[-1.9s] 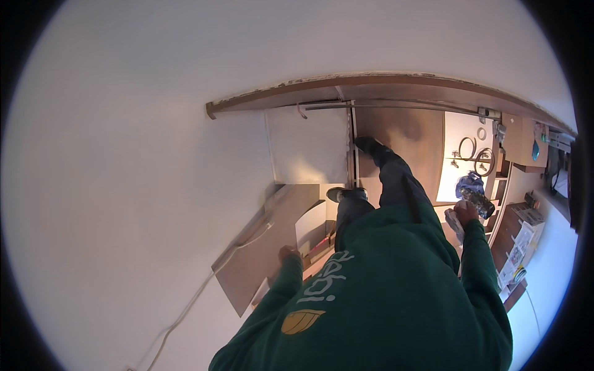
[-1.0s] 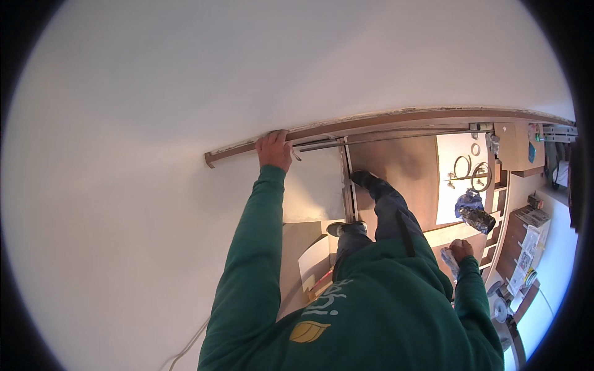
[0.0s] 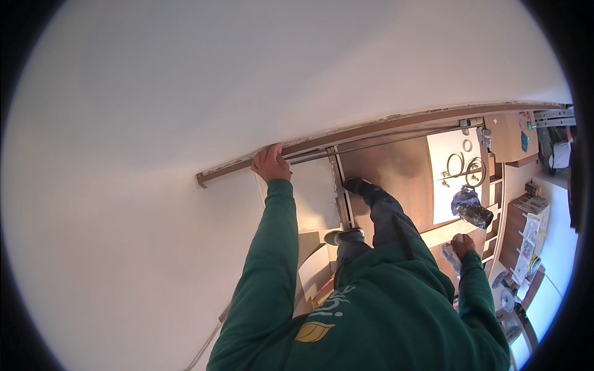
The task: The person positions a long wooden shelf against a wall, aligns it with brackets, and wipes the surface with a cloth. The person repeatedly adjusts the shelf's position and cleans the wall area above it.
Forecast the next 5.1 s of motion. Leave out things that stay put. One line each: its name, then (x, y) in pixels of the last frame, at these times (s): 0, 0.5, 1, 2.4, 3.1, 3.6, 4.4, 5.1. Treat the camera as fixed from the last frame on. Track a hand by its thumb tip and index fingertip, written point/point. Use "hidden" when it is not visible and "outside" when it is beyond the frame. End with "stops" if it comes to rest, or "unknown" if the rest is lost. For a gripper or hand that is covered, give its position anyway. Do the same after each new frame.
white cloth: (451, 256) (449, 255) (444, 256) (430, 212) (357, 169) (322, 170) (330, 172) (342, 177)
left hand: (277, 153)/(280, 146) (254, 169)/(249, 156) (270, 158)/(264, 151) (312, 152)/(307, 138) (322, 149)/(322, 134) (290, 158)/(286, 143) (285, 166)/(283, 146) (284, 163)/(278, 146)
right hand: (452, 242)/(459, 240) (450, 239)/(452, 241) (442, 243)/(445, 242) (429, 195)/(429, 185) (351, 149)/(348, 131) (316, 148)/(317, 136) (322, 145)/(324, 137) (337, 154)/(343, 140)

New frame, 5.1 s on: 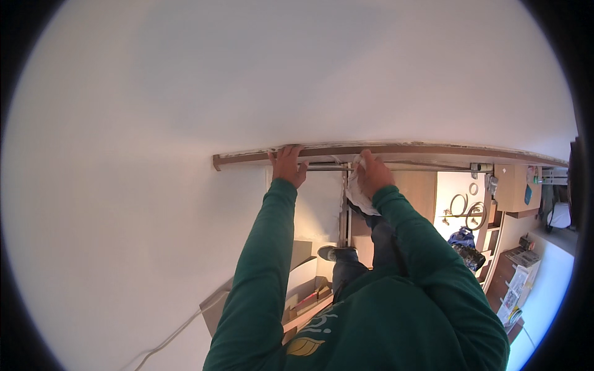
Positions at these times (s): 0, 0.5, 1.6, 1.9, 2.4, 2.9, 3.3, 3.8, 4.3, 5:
white cloth: (357, 190) (325, 186) (316, 175) (312, 179) (313, 174) (313, 174) (312, 176) (308, 179) (303, 175) (321, 181)
left hand: (305, 164)/(302, 147) (284, 167)/(283, 152) (86, 301)/(66, 298) (91, 301)/(71, 296) (89, 290)/(73, 289) (89, 291)/(76, 290) (90, 296)/(80, 294) (90, 288)/(82, 288) stops
right hand: (357, 167)/(366, 156) (321, 166)/(326, 152) (309, 158)/(326, 145) (304, 158)/(321, 148) (306, 160)/(318, 142) (307, 152)/(328, 144) (302, 157)/(324, 143) (296, 164)/(305, 142) (293, 160)/(308, 144) (305, 162)/(315, 145)

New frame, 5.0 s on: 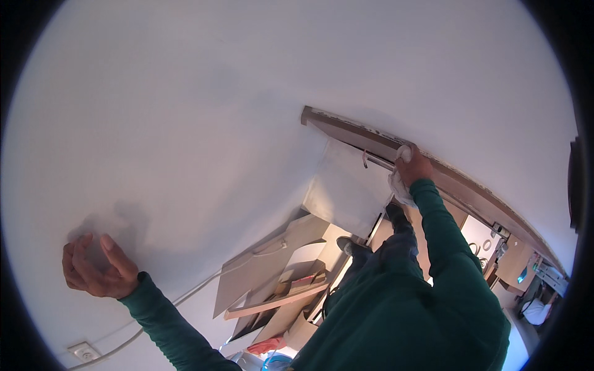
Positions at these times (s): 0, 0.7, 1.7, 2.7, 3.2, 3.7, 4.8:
white cloth: (399, 182) (342, 153) (403, 177) (407, 225) (424, 215) (409, 183) (337, 215)
left hand: (100, 236)/(84, 234) (99, 232)/(83, 235) (96, 229)/(83, 231) (91, 225)/(81, 229) (90, 225)/(84, 229) (91, 226)/(83, 228) (98, 229)/(90, 233)
right hand: (394, 157)/(406, 145) (345, 135)/(357, 124) (412, 155)/(422, 148) (417, 193)/(409, 188) (428, 191)/(432, 179) (409, 155)/(419, 149) (327, 192)/(333, 182)

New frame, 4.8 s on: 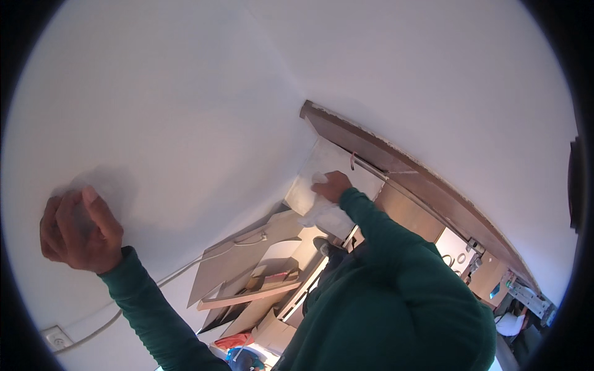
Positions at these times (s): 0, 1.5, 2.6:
white cloth: (324, 210) (395, 180) (397, 183)
right hand: (317, 186)/(323, 178) (400, 162)/(415, 159) (401, 162)/(414, 159)

